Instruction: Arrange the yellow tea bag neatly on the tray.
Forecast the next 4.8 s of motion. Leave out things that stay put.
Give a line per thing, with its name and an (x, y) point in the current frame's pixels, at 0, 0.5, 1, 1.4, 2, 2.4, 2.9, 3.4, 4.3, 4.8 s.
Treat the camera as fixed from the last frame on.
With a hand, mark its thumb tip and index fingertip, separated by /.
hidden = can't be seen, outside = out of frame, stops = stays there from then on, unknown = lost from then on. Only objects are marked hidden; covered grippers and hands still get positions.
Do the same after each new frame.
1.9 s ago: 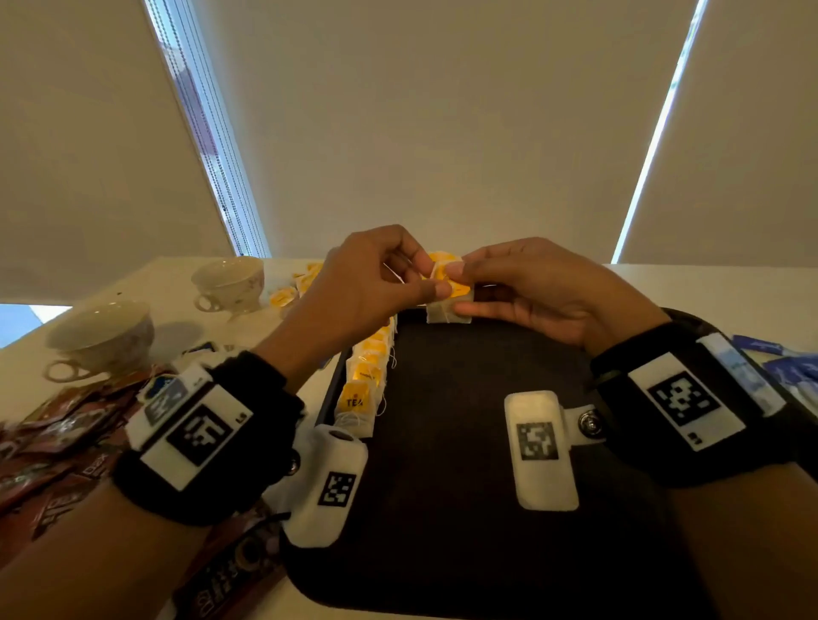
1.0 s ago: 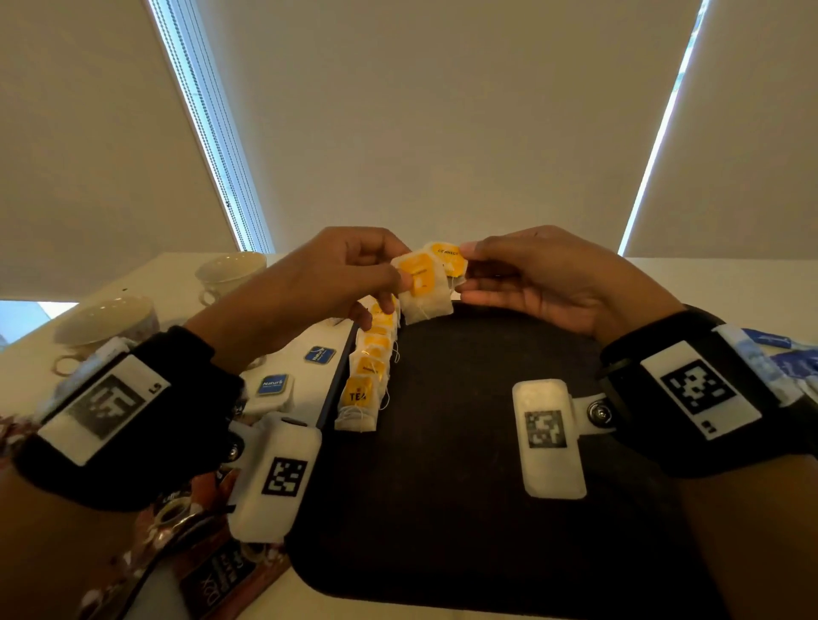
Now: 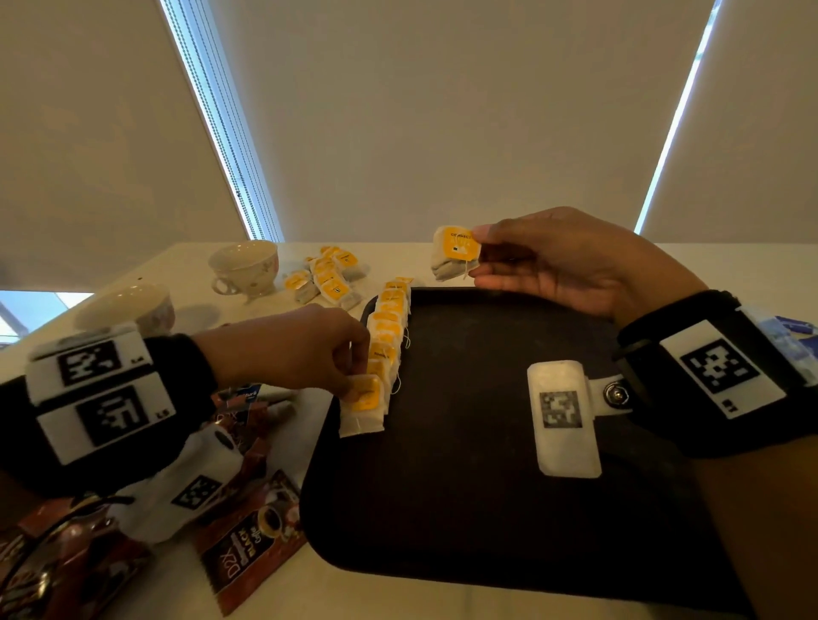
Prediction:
yellow-tagged tea bag: (455, 252) (450, 258) (448, 259) (447, 264) (433, 280) (431, 286) (384, 350) (361, 426) (362, 415) (362, 415)
left hand: (371, 394)/(369, 376) (380, 420)/(395, 400) (375, 422)/(393, 399) (399, 359)/(399, 340) (433, 273)/(427, 261) (434, 277)/(439, 253) (388, 331)/(394, 321) (381, 408)/(379, 396) (349, 303)/(349, 288) (346, 289)/(333, 255)
right hand: (473, 235)/(465, 239) (464, 241)/(456, 247) (466, 240)/(457, 247) (463, 245)/(454, 252) (448, 259)/(439, 267) (447, 264)/(437, 273) (450, 284)/(432, 284) (453, 279)/(435, 282) (457, 275)/(439, 276) (489, 266)/(466, 270)

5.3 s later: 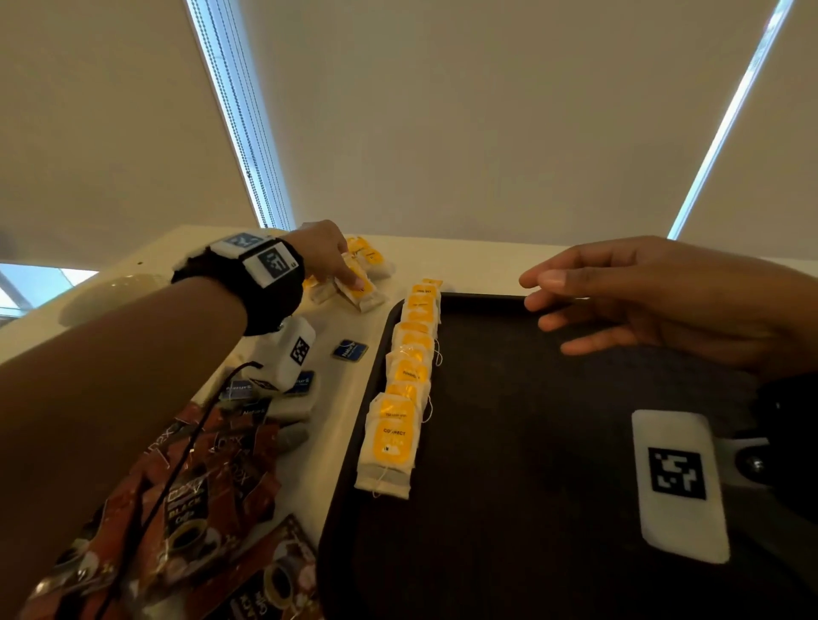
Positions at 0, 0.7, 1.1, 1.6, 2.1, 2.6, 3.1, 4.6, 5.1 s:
yellow-tagged tea bag: hidden (437, 318) (477, 352) (510, 288) (501, 311) (458, 282) (390, 510) (391, 497) (384, 496)
yellow-tagged tea bag: hidden hidden hidden hidden (502, 259) (549, 245) (538, 266) (530, 277) (506, 315)
yellow-tagged tea bag: hidden hidden hidden hidden (518, 230) (566, 200) (555, 217) (541, 226) (506, 257)
left hand: (365, 287)/(342, 277) (435, 290)/(422, 285) (486, 320)/(469, 313) (515, 290)/(487, 261) (493, 305)/(492, 251) (456, 267)/(474, 237) (401, 488)/(411, 470) (390, 492)/(417, 476) (474, 305)/(447, 280)
right hand: (557, 284)/(521, 286) (454, 295)/(440, 250) (480, 333)/(457, 312) (516, 275)/(502, 249) (514, 249)/(506, 251) (556, 213)/(551, 218) (545, 228)/(540, 230) (535, 238)/(531, 239) (506, 276)/(507, 272)

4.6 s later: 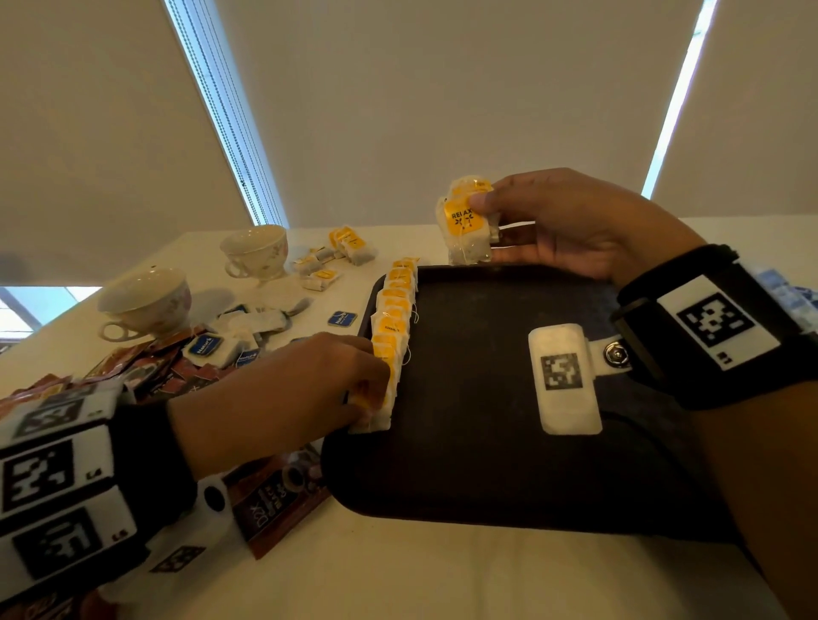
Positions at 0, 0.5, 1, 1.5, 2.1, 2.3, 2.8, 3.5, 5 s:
yellow-tagged tea bag: (465, 229) (448, 257) (417, 257) (352, 423) (360, 419) (359, 430) (358, 424) (358, 424) hidden
yellow-tagged tea bag: (473, 190) (447, 216) (448, 231) (449, 237) (441, 256) (444, 253) (427, 268) (412, 283) (365, 435)
left hand: (376, 410)/(397, 398) (418, 247)/(404, 237) (424, 242)/(414, 238) (373, 402)/(377, 385) (385, 401)/(387, 367) (381, 436)/(382, 410) (389, 302)/(375, 291) (403, 277)/(394, 241) (370, 416)/(365, 383)
right hand: (469, 200)/(467, 202) (449, 230)/(449, 228) (440, 230)/(441, 230) (441, 229)/(441, 229) (434, 249)/(428, 252) (438, 245)/(430, 250) (426, 262)/(420, 262) (429, 243)/(421, 254) (437, 237)/(426, 245)

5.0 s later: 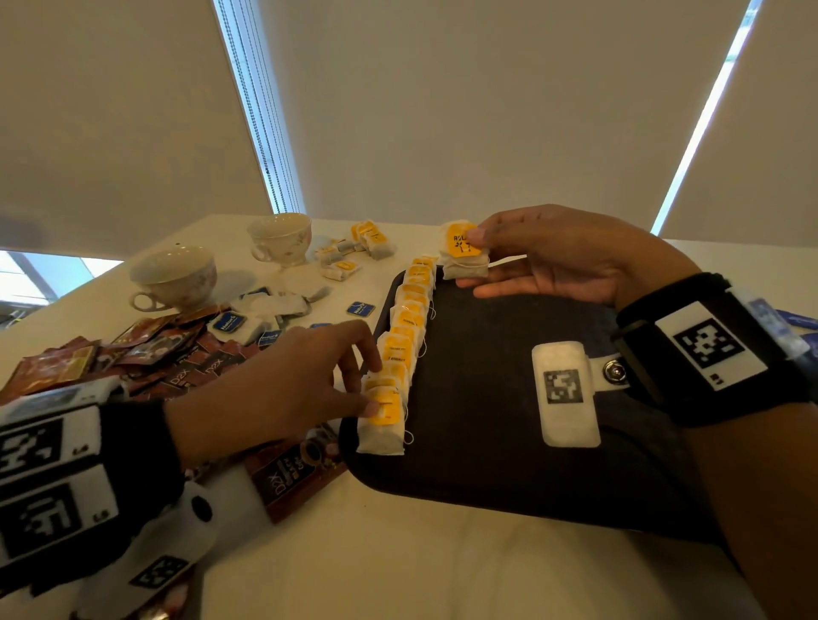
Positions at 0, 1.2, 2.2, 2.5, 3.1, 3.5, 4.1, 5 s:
yellow-tagged tea bag: (463, 245) (455, 264) (393, 437) (397, 426) (381, 246) (407, 231) (459, 269) (459, 259)
yellow-tagged tea bag: (465, 271) (435, 350) (435, 350) (435, 350) (435, 350) (436, 348) (556, 255) (542, 257)
left hand: (389, 401)/(387, 369) (445, 297)/(434, 278) (404, 429)/(399, 425) (412, 417)/(406, 414) (398, 236)/(381, 233) (422, 219)/(410, 215) (461, 263)/(453, 261) (464, 256)/(456, 253)
right hand: (467, 237)/(456, 244) (461, 250)/(457, 258) (466, 263)/(456, 275) (473, 259)/(459, 272) (467, 352)/(469, 334) (432, 347)/(447, 340) (559, 254)/(545, 257) (532, 261)/(526, 269)

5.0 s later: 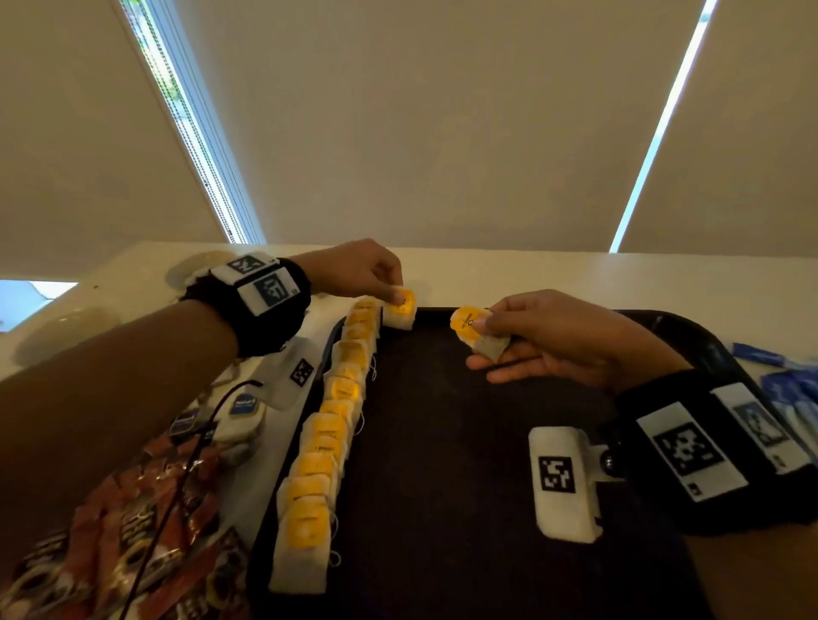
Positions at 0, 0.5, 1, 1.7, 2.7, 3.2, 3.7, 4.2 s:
yellow-tagged tea bag: (478, 331) (450, 331) (415, 330) (382, 328) stops
yellow-tagged tea bag: hidden hidden hidden hidden hidden (301, 270) (258, 240) (332, 333)
left hand: (408, 301)/(398, 298) (401, 303)/(392, 299) (358, 188)/(360, 181) (87, 114)/(107, 110) (109, 159)/(108, 150) (103, 161)/(109, 152) (142, 188)/(148, 185) (358, 275)/(384, 276)
right hand: (472, 325)/(467, 331) (447, 325)/(446, 325) (416, 323)/(419, 323) (388, 325)/(392, 315) (298, 268)/(280, 239) (302, 276)/(294, 264) (252, 241)/(264, 238) (322, 313)/(322, 295)

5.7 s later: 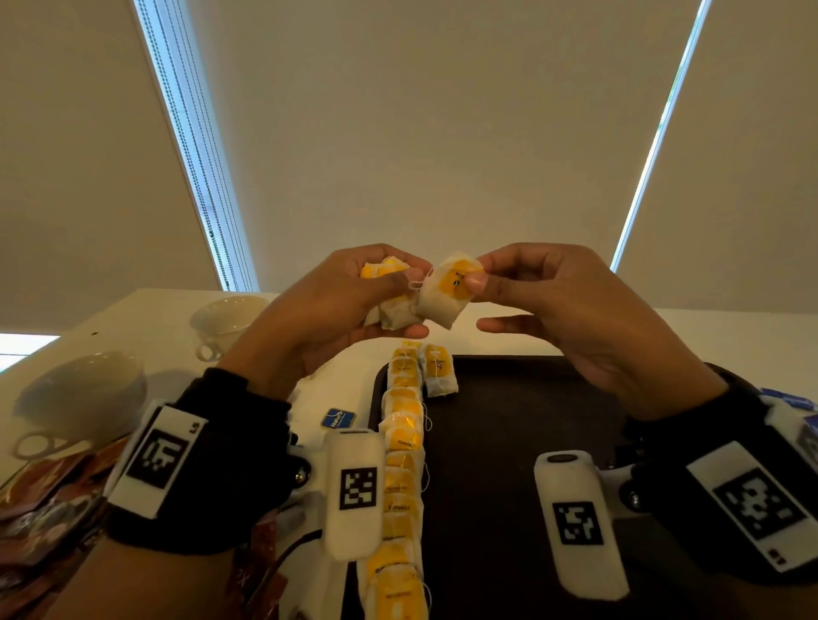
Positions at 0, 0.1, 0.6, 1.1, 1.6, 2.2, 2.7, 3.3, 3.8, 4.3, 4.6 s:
yellow-tagged tea bag: (447, 289) (456, 288) (443, 398) (442, 388) (441, 388) (441, 388) (441, 388) (441, 388) (441, 388) hidden hidden
yellow-tagged tea bag: (399, 294) (378, 283) (329, 252) (331, 256) (380, 290) (415, 313) (451, 299) (446, 326) (460, 406) (450, 400) (438, 398)
yellow-tagged tea bag: (372, 279) (351, 266) (299, 234) (301, 233) (358, 270) (386, 326) (391, 296) (398, 280) (365, 253) stops
left hand: (424, 271)/(437, 268) (401, 257)/(414, 255) (345, 218)/(359, 218) (347, 222)/(359, 222) (423, 258)/(421, 264) (425, 224)/(463, 276) (419, 273)/(443, 272) (441, 288)/(436, 290) (405, 256)/(403, 253) stops
right hand: (468, 278)/(463, 270) (475, 278)/(470, 268) (447, 383)/(444, 376) (447, 375)/(448, 367) (395, 328)/(408, 313) (407, 307)/(427, 291) (457, 276)/(457, 274) (452, 308)/(451, 296) (463, 390)/(457, 385) (457, 397)/(459, 383) (445, 394)/(445, 381)

